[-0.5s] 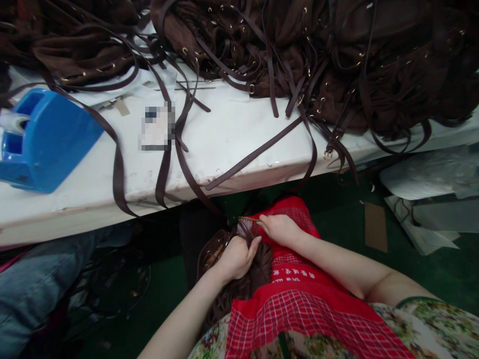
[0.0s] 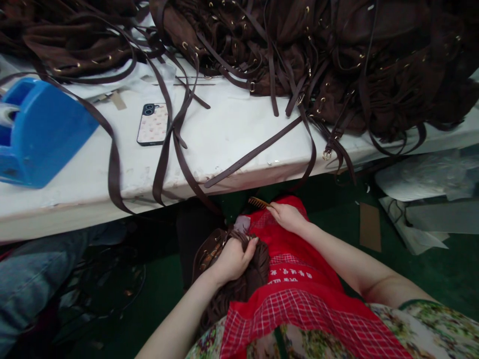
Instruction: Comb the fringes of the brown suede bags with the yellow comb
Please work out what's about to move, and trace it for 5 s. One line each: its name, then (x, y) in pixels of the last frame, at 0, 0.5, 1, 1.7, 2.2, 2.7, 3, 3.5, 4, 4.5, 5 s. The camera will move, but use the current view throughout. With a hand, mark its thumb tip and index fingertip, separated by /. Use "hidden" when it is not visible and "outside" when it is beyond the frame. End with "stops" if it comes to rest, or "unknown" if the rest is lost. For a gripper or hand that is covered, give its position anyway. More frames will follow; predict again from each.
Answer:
yellow wide-tooth comb: (260, 203) (248, 232) (254, 227) (263, 213) (256, 241) (256, 230) (254, 209) (249, 204) (244, 231) (247, 218) (266, 200)
brown suede fringed bag: (231, 269) (229, 276) (230, 276) (236, 276) (233, 279) (231, 279) (231, 275) (237, 271) (234, 269) (231, 269) (228, 268)
left hand: (256, 239)/(255, 250) (261, 243)/(259, 248) (258, 242)/(259, 244) (234, 224)/(233, 236) (230, 222)/(234, 234) (255, 241)/(262, 241) (258, 256)/(251, 240) (268, 251)/(263, 255) (262, 248)/(266, 251) (265, 243)/(262, 253) (261, 246)/(262, 256)
right hand: (269, 210)/(271, 213) (258, 234)/(263, 234) (263, 231)/(262, 235) (264, 238)/(255, 223) (276, 268)/(258, 255) (270, 250)/(260, 248) (266, 231)/(259, 230) (259, 226)/(254, 222) (259, 229)/(260, 234) (256, 224)/(259, 224) (275, 204)/(277, 210)

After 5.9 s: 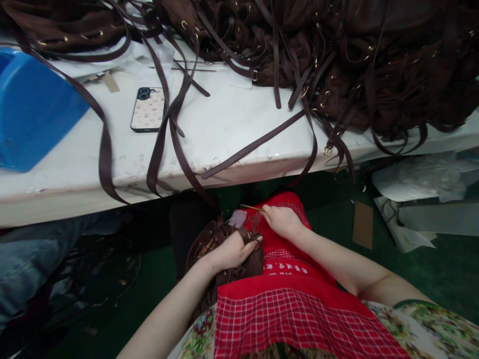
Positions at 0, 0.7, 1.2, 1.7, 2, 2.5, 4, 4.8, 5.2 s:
yellow wide-tooth comb: (253, 207) (260, 197) (249, 223) (260, 197) (257, 199) (245, 233) (251, 223) (242, 234) (242, 234)
brown suede fringed bag: (223, 259) (220, 256) (217, 254) (215, 252) (218, 257) stops
left hand: (261, 239)/(266, 237) (262, 250)/(260, 252) (259, 248)/(267, 239) (261, 254)/(277, 237) (259, 245)/(268, 229) (257, 250)/(258, 243) (258, 248)/(263, 241) (256, 248)/(256, 244) (257, 247)/(259, 242)
right hand: (262, 214)/(266, 215) (271, 204)/(274, 214) (263, 223)/(266, 223) (268, 203)/(273, 205) (270, 206)/(272, 213) (261, 235)/(266, 235) (266, 227)/(270, 232) (257, 235)/(267, 236) (257, 235)/(266, 234)

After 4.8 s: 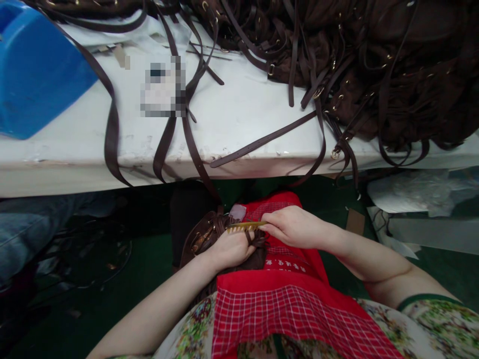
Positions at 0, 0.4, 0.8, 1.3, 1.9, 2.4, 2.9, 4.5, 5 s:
yellow wide-tooth comb: (246, 226) (246, 226) (247, 208) (265, 190) (253, 241) (250, 202) (248, 178) (254, 194) (256, 203)
brown suede fringed bag: (215, 247) (215, 246) (216, 247) (227, 253) (228, 257) (233, 253) (229, 258) (226, 259) (204, 276)
left hand: (257, 241)/(256, 238) (258, 241)/(259, 236) (255, 239)/(256, 241) (240, 210)/(248, 225) (242, 215)/(250, 222) (245, 219)/(252, 229) (261, 251)/(265, 257) (251, 235)/(253, 245) (227, 223)/(222, 243)
right hand: (262, 228)/(270, 231) (262, 228)/(269, 229) (258, 211)/(260, 211) (263, 207)/(263, 202) (269, 250)/(267, 248) (262, 224)/(255, 220) (258, 200)/(253, 196) (264, 203)/(263, 209) (266, 212)/(269, 212)

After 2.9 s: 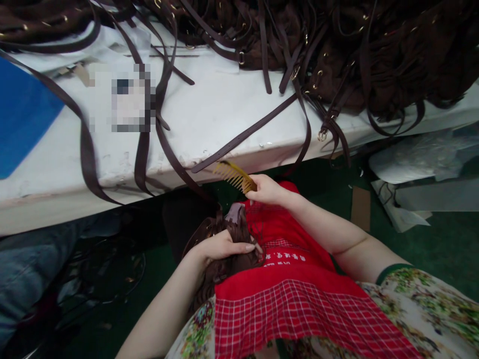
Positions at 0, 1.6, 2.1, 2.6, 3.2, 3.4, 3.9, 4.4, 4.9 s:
yellow wide-tooth comb: (236, 177) (244, 191) (250, 199) (238, 199) (193, 213) (200, 207) (199, 232) (206, 201) (220, 181)
brown suede fringed bag: (225, 259) (223, 260) (198, 283) (151, 260) (175, 260) (173, 268) (164, 322) (191, 287) (201, 277)
left hand: (255, 248)/(262, 253) (244, 234)/(248, 242) (215, 227)/(214, 247) (12, 306)/(54, 285) (118, 263)/(130, 252) (121, 298)/(114, 325) (189, 261)/(208, 235) (209, 250)/(202, 231) (225, 234)/(225, 242)
right hand: (249, 197)/(244, 194) (256, 199)/(257, 205) (260, 207)/(265, 206) (241, 218)/(235, 207) (199, 242)/(196, 223) (206, 244)/(204, 235) (226, 277)/(206, 267) (227, 223)/(220, 219) (224, 200)/(224, 197)

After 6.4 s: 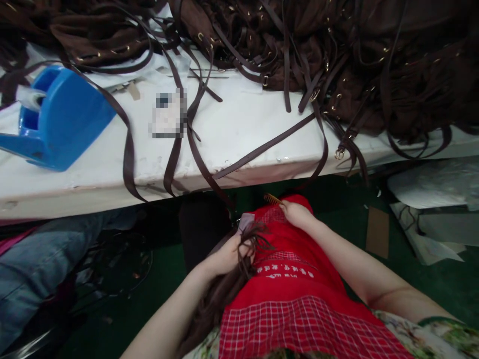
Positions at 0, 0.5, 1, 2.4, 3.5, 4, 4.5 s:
yellow wide-tooth comb: (273, 199) (246, 234) (260, 212) (266, 201) (245, 233) (266, 198) (245, 210)
left hand: (256, 238)/(253, 255) (261, 244)/(257, 259) (268, 256)/(260, 267) (260, 252)/(258, 259) (258, 251)/(260, 256) (253, 252)/(252, 254) unknown
right hand: (283, 204)/(283, 208) (263, 239)/(261, 238) (275, 217)/(274, 217) (275, 207)/(276, 211) (261, 236)/(260, 237) (273, 207)/(273, 214) (250, 236)/(241, 223)

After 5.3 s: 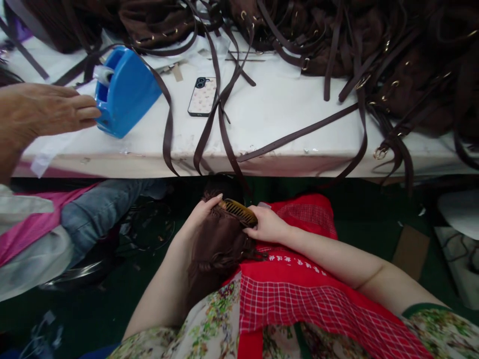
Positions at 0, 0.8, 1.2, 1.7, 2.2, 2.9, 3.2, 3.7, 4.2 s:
yellow wide-tooth comb: (239, 212) (249, 204) (248, 202) (252, 223) (257, 205) (292, 187) (277, 194) (250, 214) (274, 192)
brown suede fringed bag: (219, 251) (210, 256) (216, 269) (216, 264) (221, 261) (223, 260) (219, 260) stops
right hand: (246, 231)/(246, 220) (262, 229)/(254, 228) (262, 223)/(254, 220) (264, 228)/(263, 229) (267, 213)/(268, 212) (296, 196)/(297, 201) (286, 205)/(286, 214) (262, 221)/(263, 221) (280, 201)/(282, 203)

